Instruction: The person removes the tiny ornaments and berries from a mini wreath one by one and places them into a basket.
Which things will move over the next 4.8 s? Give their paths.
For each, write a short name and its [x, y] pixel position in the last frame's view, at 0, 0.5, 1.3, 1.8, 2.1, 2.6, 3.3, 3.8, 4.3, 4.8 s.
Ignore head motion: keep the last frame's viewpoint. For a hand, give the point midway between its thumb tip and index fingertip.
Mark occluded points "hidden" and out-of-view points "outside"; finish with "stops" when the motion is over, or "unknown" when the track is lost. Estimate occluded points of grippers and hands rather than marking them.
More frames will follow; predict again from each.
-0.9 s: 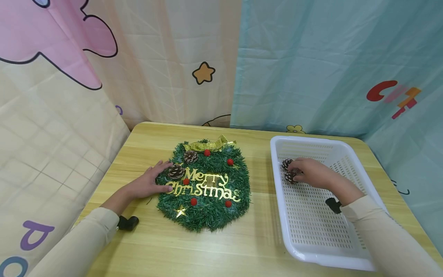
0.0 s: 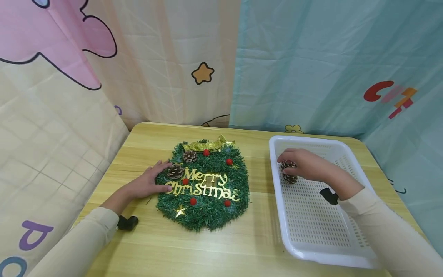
right hand: [280, 169] [271, 165] [239, 169] [222, 172] [211, 173] [191, 176] [181, 175] [175, 171] [172, 169] [168, 170]

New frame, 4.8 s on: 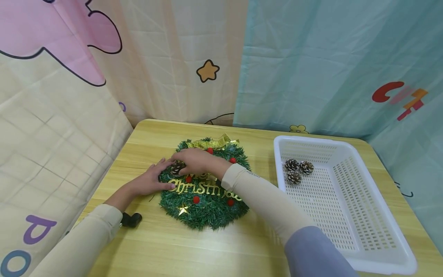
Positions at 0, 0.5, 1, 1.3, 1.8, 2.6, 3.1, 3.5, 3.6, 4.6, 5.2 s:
brown pine cone with white tips: [178, 168] [178, 168] [180, 167] [181, 167] [186, 167] [198, 177] [211, 179] [230, 177] [233, 177] [285, 170] [310, 168]
right hand: [171, 168] [172, 169] [175, 168] [175, 168] [179, 168] [193, 182] [207, 183] [226, 182] [229, 182] [282, 173] [304, 172]

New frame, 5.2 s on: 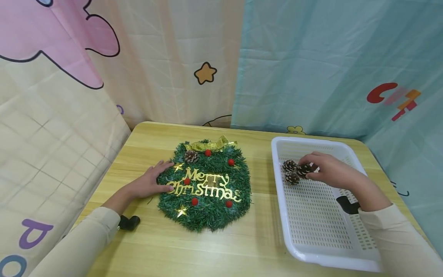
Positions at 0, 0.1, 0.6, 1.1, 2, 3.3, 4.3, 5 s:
brown pine cone with white tips: [307, 168] [309, 170] [311, 174] [309, 178] stops
right hand: [302, 172] [303, 173] [307, 176] [306, 181] [306, 178] [247, 154] [198, 155] [184, 155]

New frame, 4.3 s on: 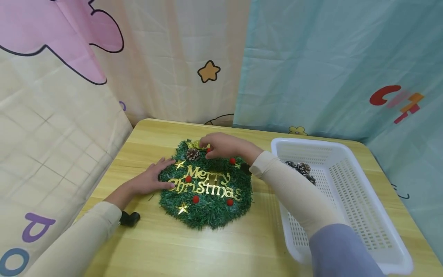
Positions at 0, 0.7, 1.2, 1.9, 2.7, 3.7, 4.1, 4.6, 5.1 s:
brown pine cone with white tips: [193, 155] [193, 152] [192, 153] [193, 153] [198, 150] [207, 156] [212, 159] [224, 159] [243, 162]
right hand: [200, 153] [186, 153] [185, 154] [186, 156] [191, 153] [201, 162] [207, 165] [219, 164] [238, 167]

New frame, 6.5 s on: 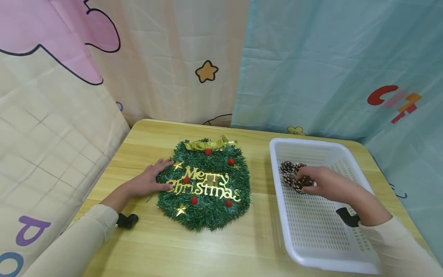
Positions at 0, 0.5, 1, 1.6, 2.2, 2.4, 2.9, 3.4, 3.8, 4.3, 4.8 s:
brown pine cone with white tips: [302, 183] [302, 190] [301, 191] stops
right hand: [298, 188] [297, 194] [297, 194] [297, 190] [291, 183] [288, 178] [271, 175] [251, 177] [235, 174] [224, 161] [222, 159]

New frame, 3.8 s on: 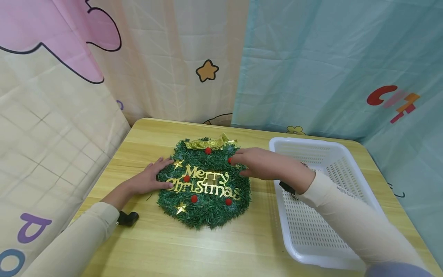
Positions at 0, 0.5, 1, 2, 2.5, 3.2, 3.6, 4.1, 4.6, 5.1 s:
small red berry: [230, 161] [230, 161] [230, 161] [229, 161] [229, 160] [226, 158] [227, 158] [236, 156] [244, 156] [261, 160]
right hand: [235, 173] [224, 160] [223, 158] [229, 161] [227, 163] [225, 160] [225, 160] [234, 158] [243, 158] [260, 162]

